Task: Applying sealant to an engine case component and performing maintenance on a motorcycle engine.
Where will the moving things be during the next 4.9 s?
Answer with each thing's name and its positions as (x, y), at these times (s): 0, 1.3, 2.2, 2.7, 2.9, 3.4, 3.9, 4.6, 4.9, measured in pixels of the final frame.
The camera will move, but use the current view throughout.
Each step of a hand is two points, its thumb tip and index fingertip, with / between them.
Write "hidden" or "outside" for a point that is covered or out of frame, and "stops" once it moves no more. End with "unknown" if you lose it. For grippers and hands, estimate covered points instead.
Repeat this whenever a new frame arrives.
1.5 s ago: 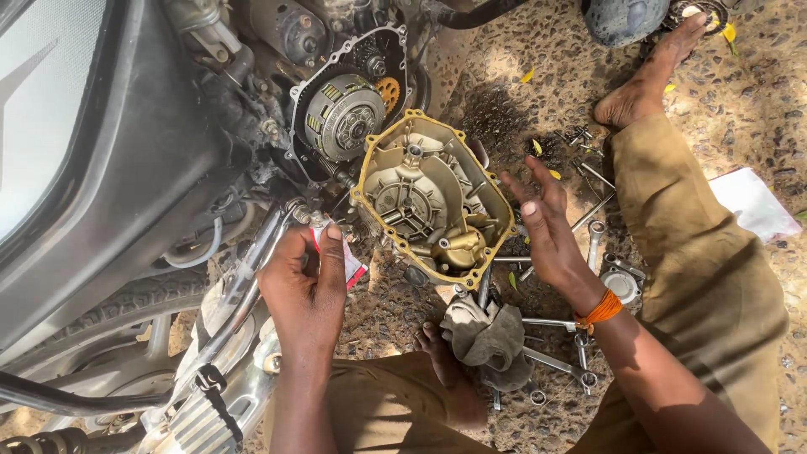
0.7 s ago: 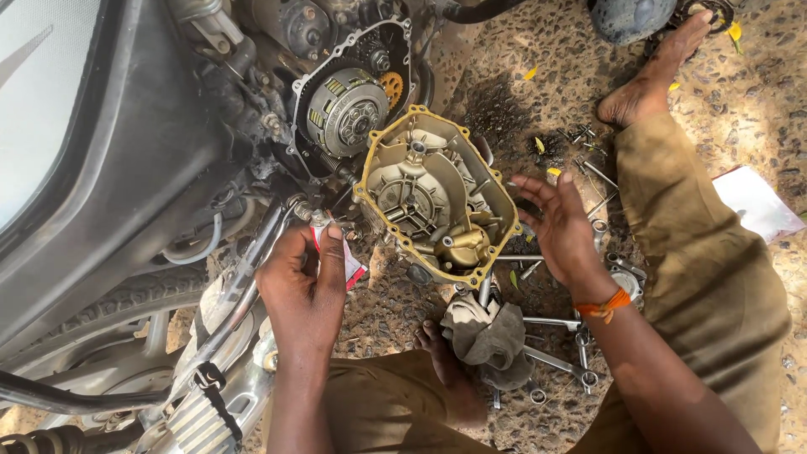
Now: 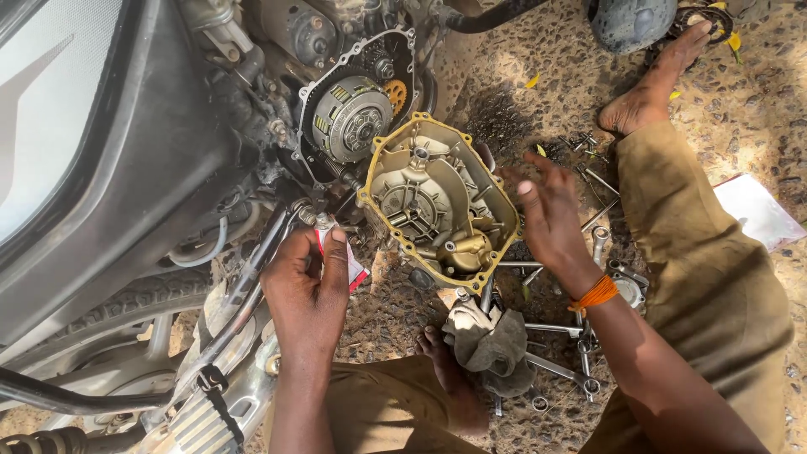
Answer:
red and white sealant tube: (345, 257) (342, 257) (340, 260) (337, 264) stops
left hand: (337, 232)/(335, 250) (334, 232)/(335, 251) (330, 234)/(330, 253) (326, 238)/(327, 252) (326, 241)/(324, 256) (320, 241)/(322, 262) (321, 242)/(323, 259) stops
right hand: (525, 188)/(510, 170) (514, 177)/(488, 168) (503, 133)/(488, 126) (504, 108)/(477, 144) (498, 108)/(473, 150) (503, 124)/(478, 154) (519, 153)/(499, 179) (513, 200)/(502, 178) (526, 201)/(508, 170)

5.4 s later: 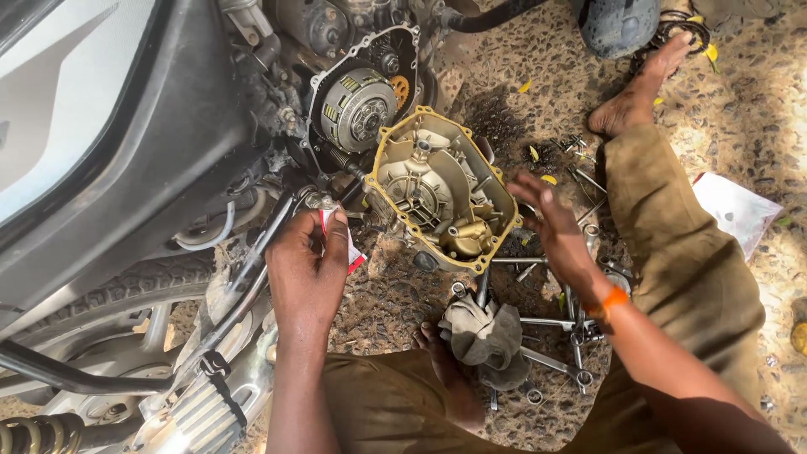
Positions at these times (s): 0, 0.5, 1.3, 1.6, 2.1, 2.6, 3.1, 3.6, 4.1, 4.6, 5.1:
red and white sealant tube: (344, 240) (344, 239) (342, 243) (340, 244) (330, 244) (320, 248) (321, 247) (314, 244) (308, 248) (303, 251) (301, 249)
left hand: (336, 216)/(337, 228) (335, 215)/(337, 228) (336, 218)/(337, 232) (333, 219)/(334, 233) (327, 225)/(330, 231) (318, 230)/(321, 237) (320, 231)/(321, 237) (315, 234)/(316, 247) (309, 239)/(309, 251) stops
right hand: (546, 191)/(522, 177) (519, 252)/(518, 210) (496, 296)/(504, 242) (473, 311)/(482, 259) (422, 312)/(460, 248) (405, 298)/(405, 235) (451, 298)/(442, 256) (433, 276)/(402, 235) (430, 273)/(405, 227) (426, 286)/(405, 228) (406, 292)/(385, 209)

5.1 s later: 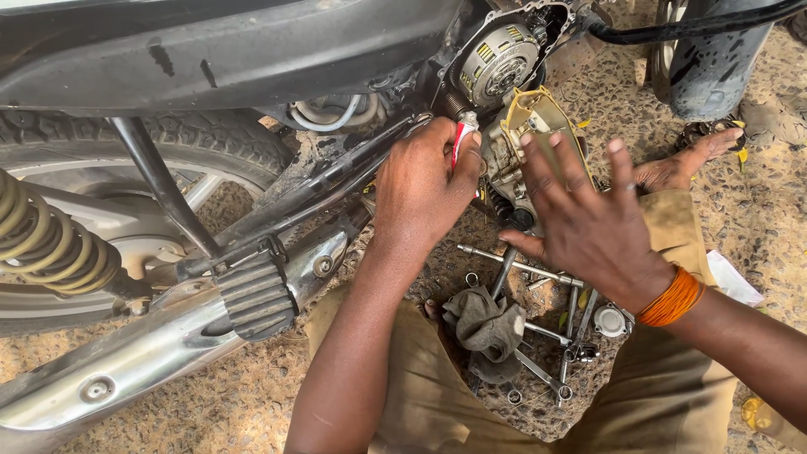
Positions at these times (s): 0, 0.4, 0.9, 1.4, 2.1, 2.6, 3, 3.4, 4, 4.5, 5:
right hand: (505, 238)/(529, 150) (541, 200)/(538, 168) (569, 176)/(547, 174) (567, 215)/(540, 192) (559, 214)/(539, 175) (556, 211)/(543, 171) (525, 197)/(527, 149) (557, 129)/(519, 118) (562, 131)/(523, 128) (556, 156)/(537, 143) (539, 147)/(524, 156)

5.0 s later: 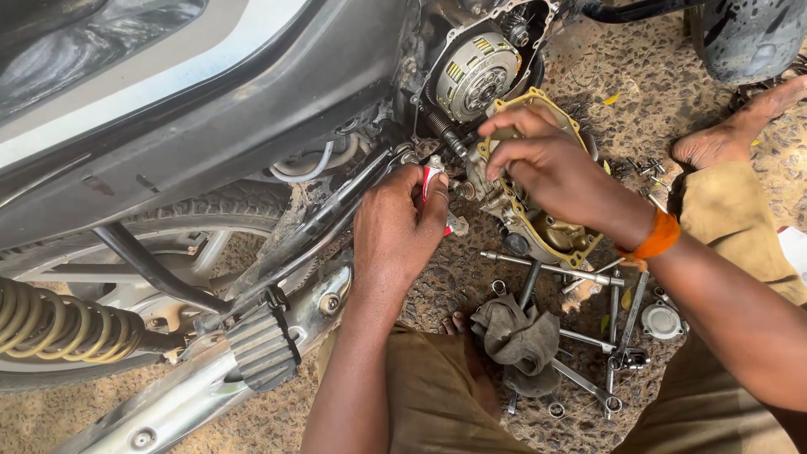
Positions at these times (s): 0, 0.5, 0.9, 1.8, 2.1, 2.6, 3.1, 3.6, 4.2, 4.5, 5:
right hand: (512, 169)/(497, 180) (525, 161)/(491, 135) (518, 163)/(491, 125) (510, 147)/(476, 130) (520, 126)/(492, 115) (529, 136)/(510, 101) (520, 139)/(510, 100) (541, 121)/(529, 92) (540, 109)/(520, 99) (549, 112)/(538, 75) (511, 151)/(496, 105)

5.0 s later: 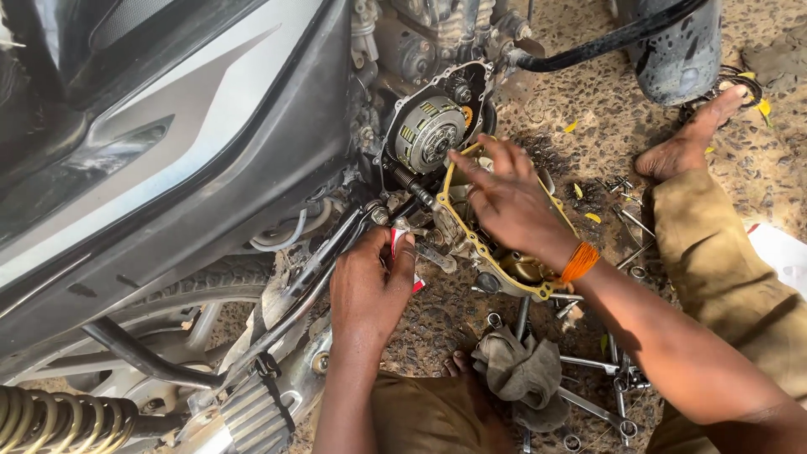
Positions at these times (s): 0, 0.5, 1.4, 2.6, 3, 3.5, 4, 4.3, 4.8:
red and white sealant tube: (402, 253) (407, 254) (393, 243) (396, 241) (395, 244) (410, 238) (438, 238) (433, 237) (407, 239)
left hand: (407, 240)/(401, 251) (413, 239)/(403, 249) (397, 225)/(390, 241) (398, 221)/(391, 238) (398, 225)/(391, 240) (410, 222)/(417, 223) (439, 231)/(443, 229) (436, 232)/(436, 228) (413, 234)/(415, 228)
right hand: (474, 194)/(455, 153) (497, 182)/(479, 142) (506, 163)/(489, 137) (561, 164)/(529, 157) (566, 168)/(545, 159) (532, 147)/(510, 136) (458, 225)/(440, 193) (450, 240)/(430, 210) (526, 168)/(501, 140)

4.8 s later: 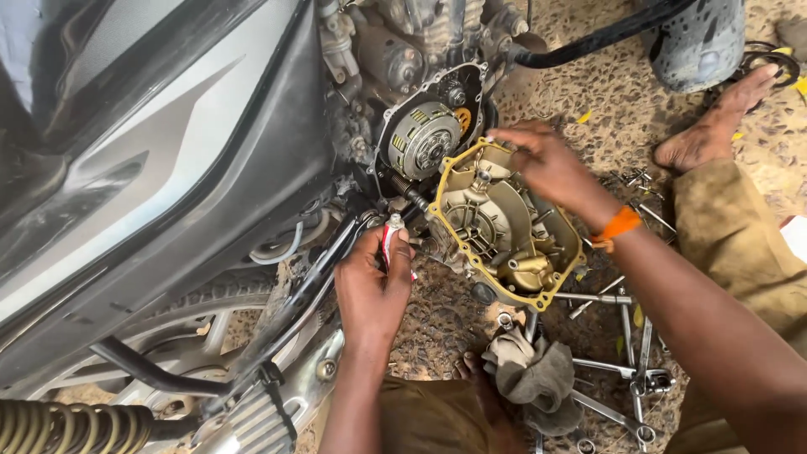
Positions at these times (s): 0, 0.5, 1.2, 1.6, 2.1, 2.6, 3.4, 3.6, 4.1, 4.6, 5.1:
right hand: (519, 162)/(492, 134) (502, 153)/(483, 140) (510, 157)/(484, 143) (518, 160)/(488, 136) (518, 158)/(494, 134) (519, 159)/(497, 142) (527, 158)/(503, 145) (533, 160)/(510, 148) (539, 158)/(516, 150) (542, 152)/(518, 152) (549, 161)/(521, 160)

